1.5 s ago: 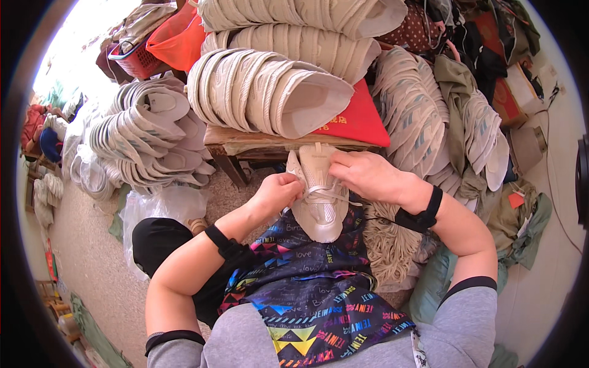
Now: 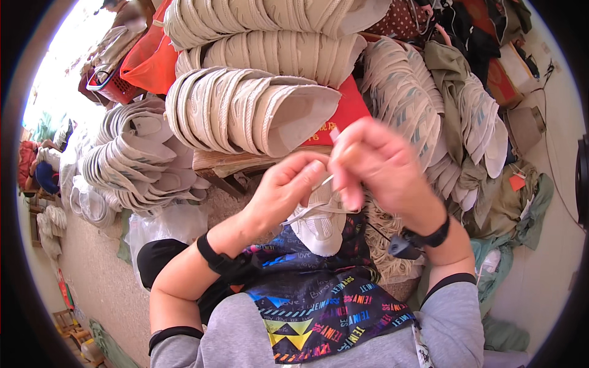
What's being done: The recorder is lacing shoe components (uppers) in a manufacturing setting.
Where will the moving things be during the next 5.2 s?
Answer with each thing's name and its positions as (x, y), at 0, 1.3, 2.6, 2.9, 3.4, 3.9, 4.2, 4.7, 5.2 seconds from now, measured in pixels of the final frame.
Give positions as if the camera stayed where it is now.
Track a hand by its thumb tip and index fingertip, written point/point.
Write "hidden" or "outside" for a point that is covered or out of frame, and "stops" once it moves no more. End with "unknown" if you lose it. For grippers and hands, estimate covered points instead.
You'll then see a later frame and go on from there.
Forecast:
beige sneaker upper: (318, 213) (320, 210) (314, 201) stops
flat cream shoelace: (315, 204) (316, 224) (314, 200) (312, 199) (314, 201) (314, 204) (315, 204) stops
left hand: (317, 166)/(328, 169) (304, 158)/(324, 203) (94, 188)/(96, 182) (193, 173)/(204, 171) (287, 193)/(293, 200) (290, 200)/(295, 211) (293, 197)/(289, 198) (287, 201)/(292, 189) (299, 195)/(296, 192)
right hand: (354, 149)/(344, 158) (334, 199)/(337, 197) (508, 142)/(505, 135) (391, 165)/(386, 163) (338, 192)/(342, 192) (342, 193)/(341, 189) (338, 185)/(333, 176) (334, 193)/(335, 185) (325, 170)/(326, 172)

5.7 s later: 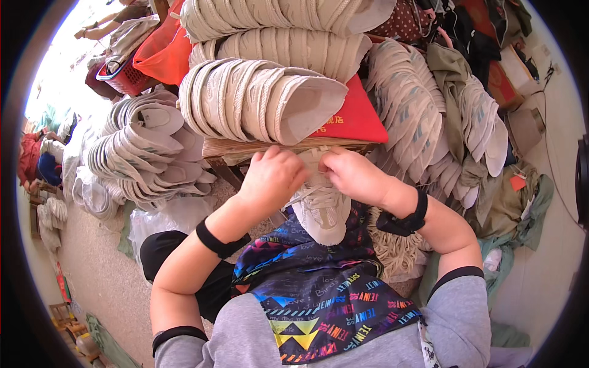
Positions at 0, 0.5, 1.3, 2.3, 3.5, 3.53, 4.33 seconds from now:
beige sneaker upper: (321, 197) (320, 199) (318, 196) (322, 195) (309, 196) (311, 196) (316, 198)
flat cream shoelace: (318, 193) (311, 195) (301, 196) (322, 190) (317, 193) (315, 195) (320, 192)
left hand: (304, 175)/(299, 169) (306, 175)/(305, 179) (272, 172)/(278, 169) (305, 185)/(302, 183) (286, 189)/(285, 186) (294, 188)/(293, 185) (303, 186)/(303, 182)
right hand: (329, 174)/(325, 167) (326, 182)/(324, 176) (320, 177)/(317, 170) (333, 182)/(334, 176) (302, 185)/(310, 183) (313, 184)/(321, 182) (324, 185)/(329, 181)

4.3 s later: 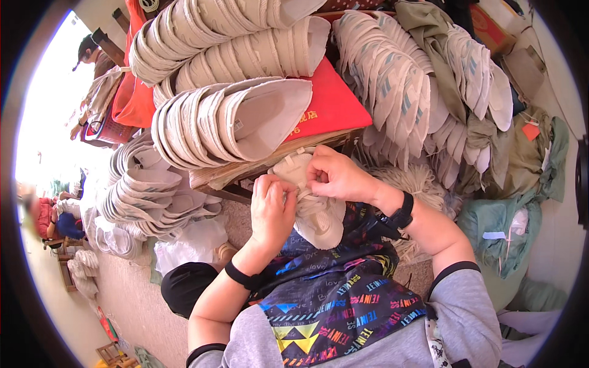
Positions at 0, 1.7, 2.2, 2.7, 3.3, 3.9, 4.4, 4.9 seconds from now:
beige sneaker upper: (311, 201) (309, 199) (310, 197) (308, 200) (312, 199) (311, 195) (329, 178) (320, 177)
flat cream shoelace: (308, 196) (306, 198) (306, 192) (306, 199) (309, 194) (306, 190) (315, 185) (304, 184)
left hand: (291, 194)/(288, 190) (283, 194)/(276, 193) (243, 203)/(239, 199) (287, 214)/(284, 209) (283, 194)/(277, 183) (259, 190)/(256, 187) (276, 202)/(273, 198) (274, 200)/(271, 198)
right hand: (312, 188)/(316, 183) (316, 186)/(318, 180) (405, 120)/(405, 115) (327, 176)/(327, 170) (346, 171)/(345, 159) (325, 196)/(333, 188) (347, 170)/(345, 166) (328, 171)/(329, 170)

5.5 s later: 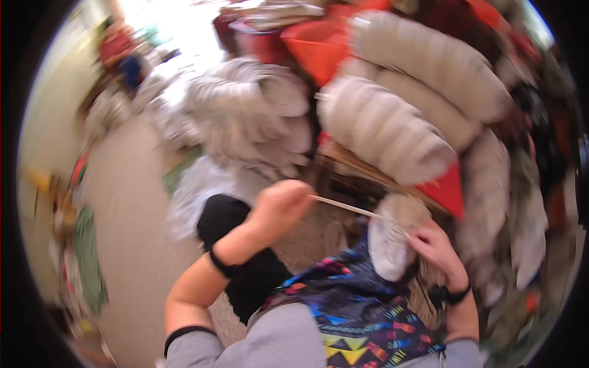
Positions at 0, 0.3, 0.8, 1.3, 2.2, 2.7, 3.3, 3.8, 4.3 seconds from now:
beige sneaker upper: (396, 236) (387, 235) (382, 236) (384, 236) (382, 236) (380, 237) stops
flat cream shoelace: (388, 224) (400, 229) (400, 229) (396, 232) stops
left hand: (313, 199)/(309, 196) (303, 189)/(297, 193) (297, 160)/(295, 155) (376, 224)/(378, 210) (382, 213)/(380, 207) (371, 211)/(371, 208) (287, 169)/(288, 177) (204, 133)/(211, 126) (369, 194)/(373, 191)
right hand: (411, 240)/(412, 240) (410, 238)/(410, 237) (418, 230)/(418, 224) (406, 228)/(409, 227) (414, 235)/(417, 231) (416, 226)/(414, 227) (452, 255)/(448, 255) (480, 281)/(481, 278) (418, 230)/(417, 230)

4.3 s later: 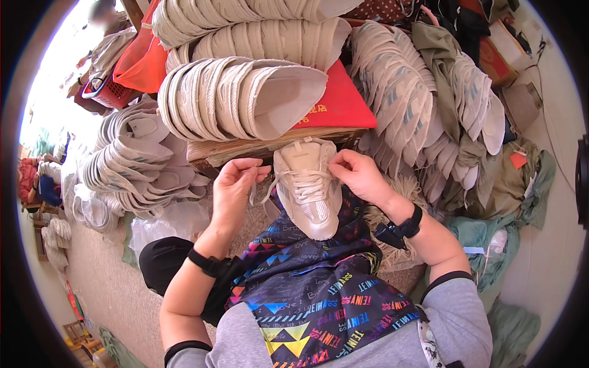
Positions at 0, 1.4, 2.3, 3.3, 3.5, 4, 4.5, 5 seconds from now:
flat cream shoelace: (306, 183) (310, 184) (308, 191) (316, 169) (317, 168) (306, 174) (315, 174) (308, 179)
left hand: (254, 167)/(257, 161) (284, 181)/(286, 170) (302, 155)/(313, 164) (308, 187)/(294, 177) (308, 179)/(295, 167) (289, 176)/(286, 168) (294, 181)/(291, 177) (230, 172)/(240, 160)
right hand: (332, 166)/(333, 167) (332, 169)/(330, 160) (307, 126)/(305, 132) (348, 101)/(333, 109) (348, 103)/(334, 110) (339, 114)/(325, 124) (352, 109)/(337, 117) (425, 89)/(412, 87)

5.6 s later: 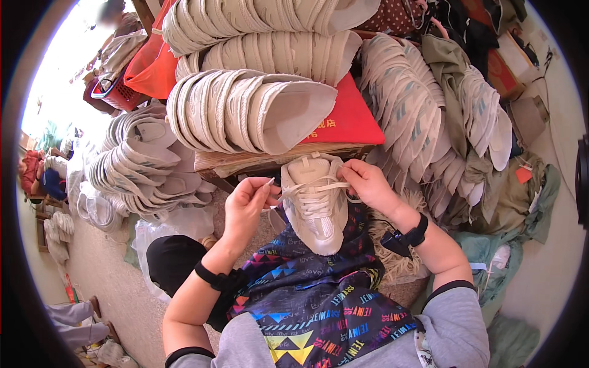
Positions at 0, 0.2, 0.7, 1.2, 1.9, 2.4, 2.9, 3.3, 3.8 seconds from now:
left hand: (266, 185)/(272, 183) (277, 182)/(280, 183) (279, 191)/(281, 193) (124, 165)/(128, 157) (299, 191)/(299, 187) (293, 195)/(286, 193) (291, 194)/(285, 189) (279, 179)/(283, 183) (287, 191)/(292, 201)
right hand: (343, 171)/(339, 177) (339, 177)/(338, 185) (336, 180)/(342, 181) (482, 100)/(473, 97) (370, 139)/(362, 142) (401, 126)/(389, 130) (485, 105)/(477, 96) (345, 171)/(341, 179) (336, 184)/(339, 183)

